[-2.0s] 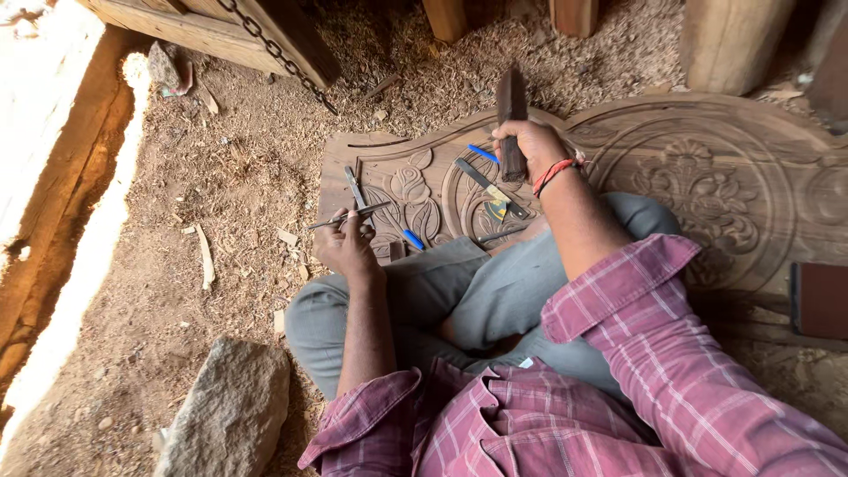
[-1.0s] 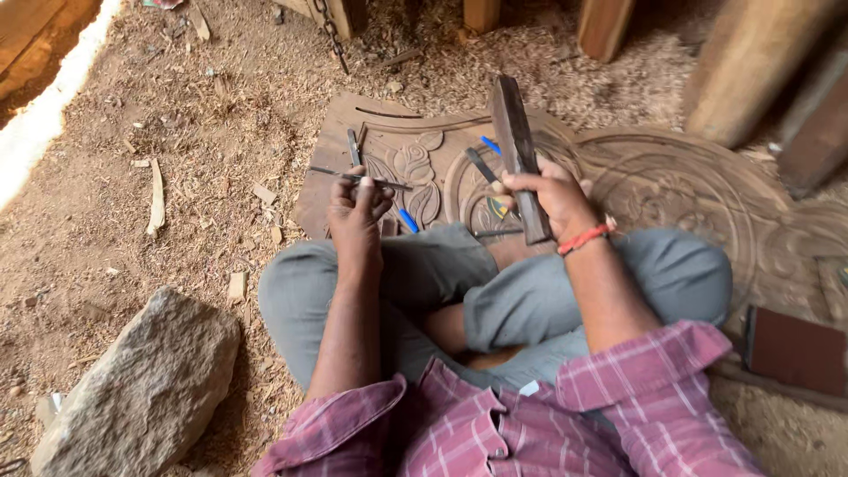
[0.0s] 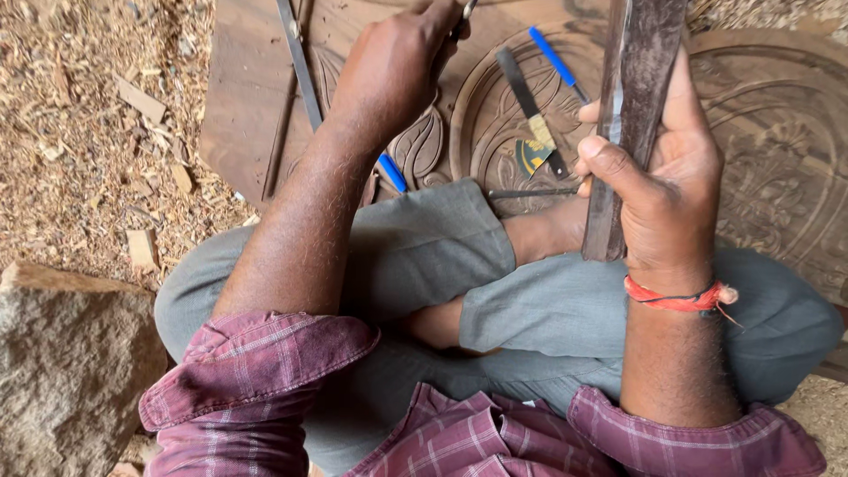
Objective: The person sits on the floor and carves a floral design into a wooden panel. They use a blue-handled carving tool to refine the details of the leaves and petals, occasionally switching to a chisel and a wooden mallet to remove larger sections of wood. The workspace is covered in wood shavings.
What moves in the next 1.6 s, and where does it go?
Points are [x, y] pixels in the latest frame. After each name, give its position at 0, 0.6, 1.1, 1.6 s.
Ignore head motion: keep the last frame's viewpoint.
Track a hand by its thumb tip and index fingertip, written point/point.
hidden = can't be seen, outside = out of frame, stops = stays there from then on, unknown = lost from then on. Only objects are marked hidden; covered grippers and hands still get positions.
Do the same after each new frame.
dark wooden mallet stick: [633, 113] [606, 117] [611, 122] [611, 128]
left hand: [449, 36]/[454, 27] [448, 37]/[452, 26] [440, 47]/[445, 39] [440, 52]/[445, 39]
right hand: [589, 140]/[658, 37] [559, 155]/[648, 49] [567, 157]/[644, 61] [565, 157]/[646, 64]

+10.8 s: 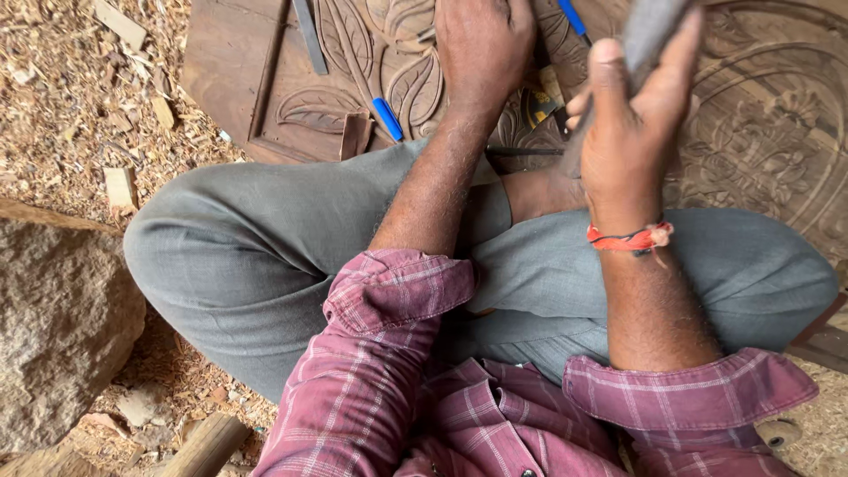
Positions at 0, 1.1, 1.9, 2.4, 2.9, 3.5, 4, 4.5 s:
dark wooden mallet stick: [633, 60] [554, 67] [542, 69] [550, 80] [578, 76] [531, 69] [544, 81] [525, 63]
thin metal carving chisel: hidden [424, 44] [419, 41] [415, 37] [412, 31] [406, 29] [403, 26] hidden
right hand: [593, 55]/[661, 6] [538, 94]/[595, 36] [525, 106]/[583, 57] [524, 109]/[577, 66] [531, 110]/[587, 76] [502, 122]/[550, 76] [492, 135]/[548, 87] [492, 126]/[530, 80]

